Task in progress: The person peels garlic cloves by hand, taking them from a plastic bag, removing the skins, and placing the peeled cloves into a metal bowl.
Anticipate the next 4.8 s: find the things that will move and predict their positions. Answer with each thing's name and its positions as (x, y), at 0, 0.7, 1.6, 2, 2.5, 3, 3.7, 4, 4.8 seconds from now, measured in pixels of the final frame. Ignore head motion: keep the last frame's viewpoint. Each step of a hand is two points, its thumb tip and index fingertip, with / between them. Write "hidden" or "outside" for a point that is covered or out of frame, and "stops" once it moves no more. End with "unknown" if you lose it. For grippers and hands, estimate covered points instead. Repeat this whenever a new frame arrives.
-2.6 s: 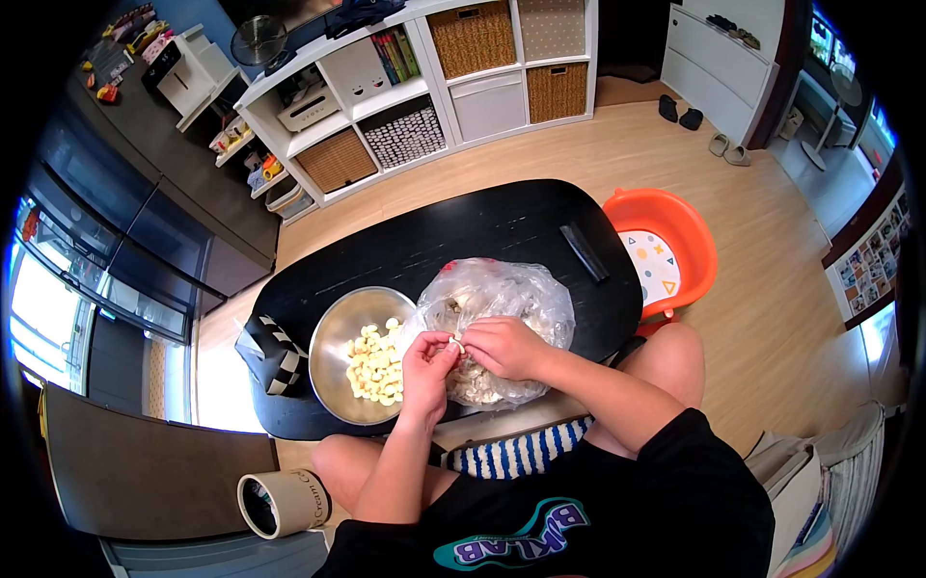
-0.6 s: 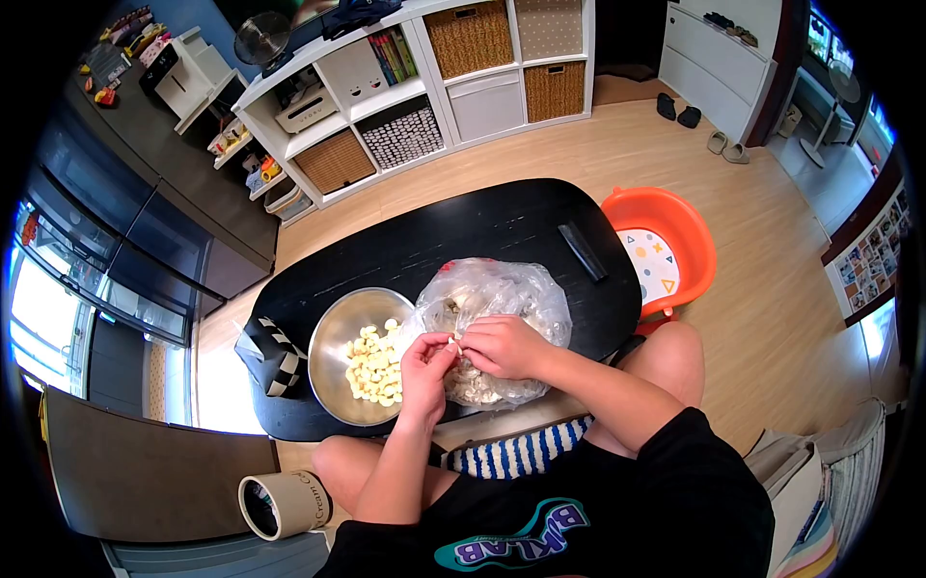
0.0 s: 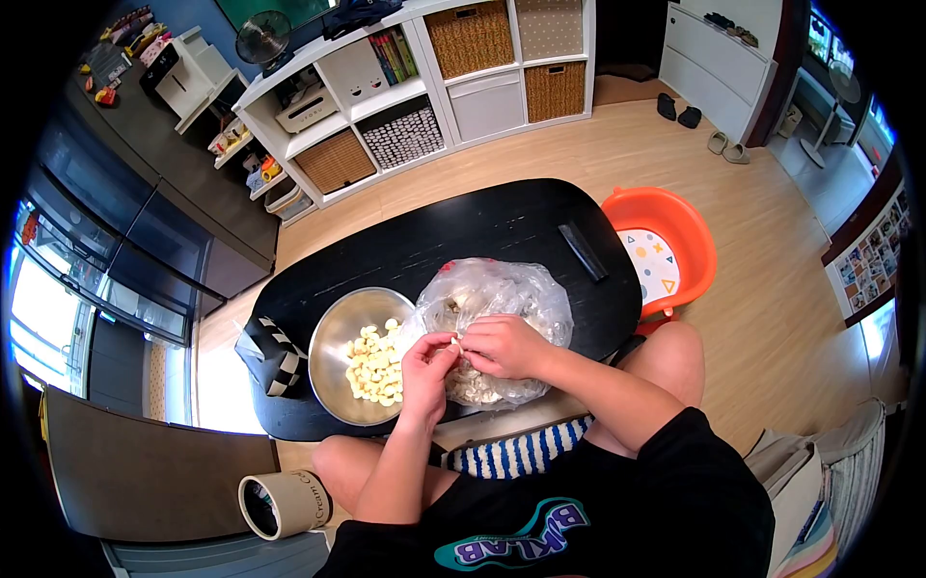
right hand: (470, 357)/(473, 350) (473, 352)/(475, 348) (470, 345)/(473, 337) (466, 346)/(462, 332) (463, 345)/(463, 337) (458, 346)/(463, 337) (458, 348)/(461, 340) (457, 352)/(459, 342) (461, 351)/(453, 340)

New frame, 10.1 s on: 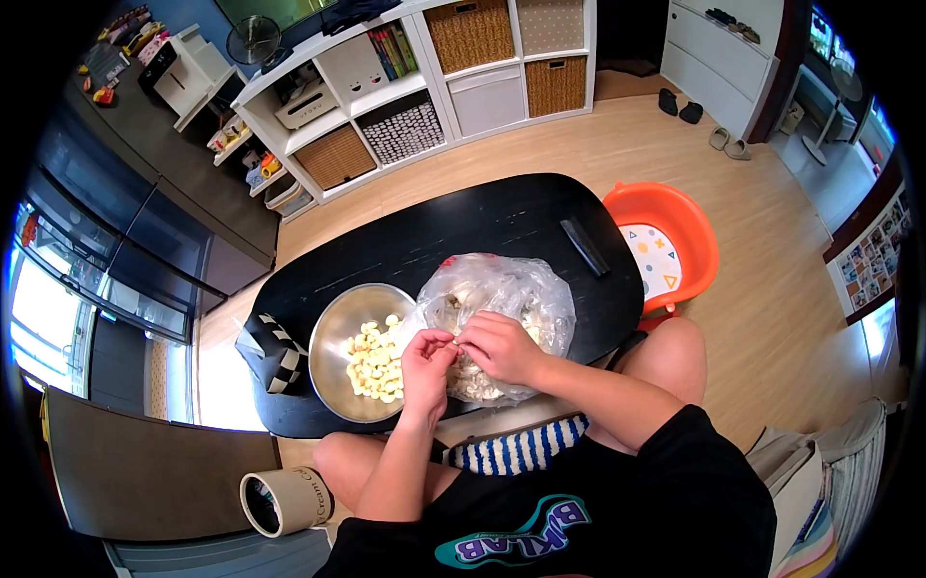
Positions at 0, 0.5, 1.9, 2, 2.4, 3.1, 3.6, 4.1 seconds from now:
garlic clove: (456, 341) (458, 340) (463, 336) (463, 336) (459, 338) (459, 337) (471, 328) (473, 321)
right hand: (466, 348)/(466, 343) (469, 344)/(469, 338) (467, 340)/(466, 332) (466, 341)/(466, 333) (467, 345)/(459, 333) (470, 346)/(460, 335) (472, 337)/(469, 323) (472, 329)/(474, 316)

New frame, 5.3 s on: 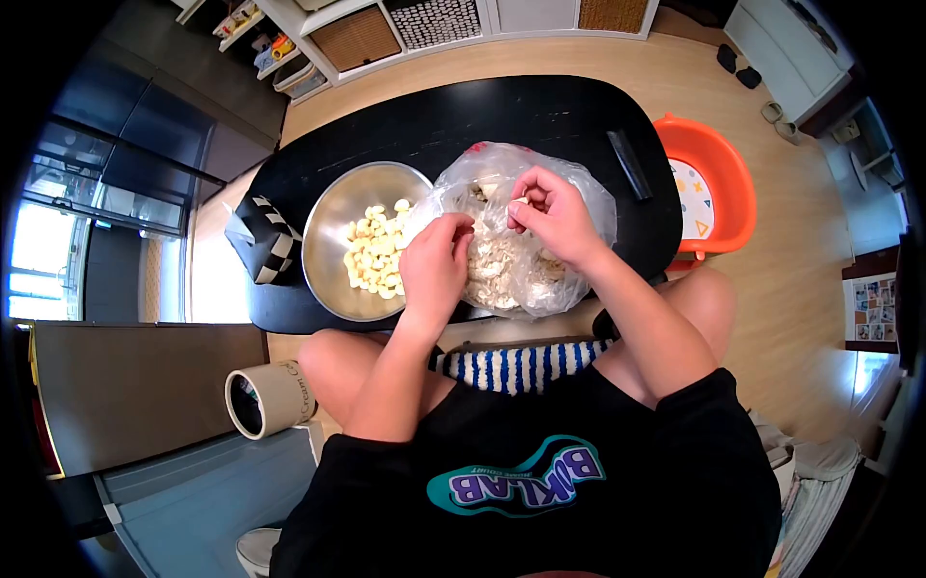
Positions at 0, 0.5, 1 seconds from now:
garlic clove: (519, 202) (495, 239) (486, 241)
left hand: (467, 236)/(465, 225) (474, 242)/(473, 232) (486, 249)/(480, 240)
right hand: (510, 209)/(514, 201) (490, 247)/(490, 240) (490, 241)/(488, 236)

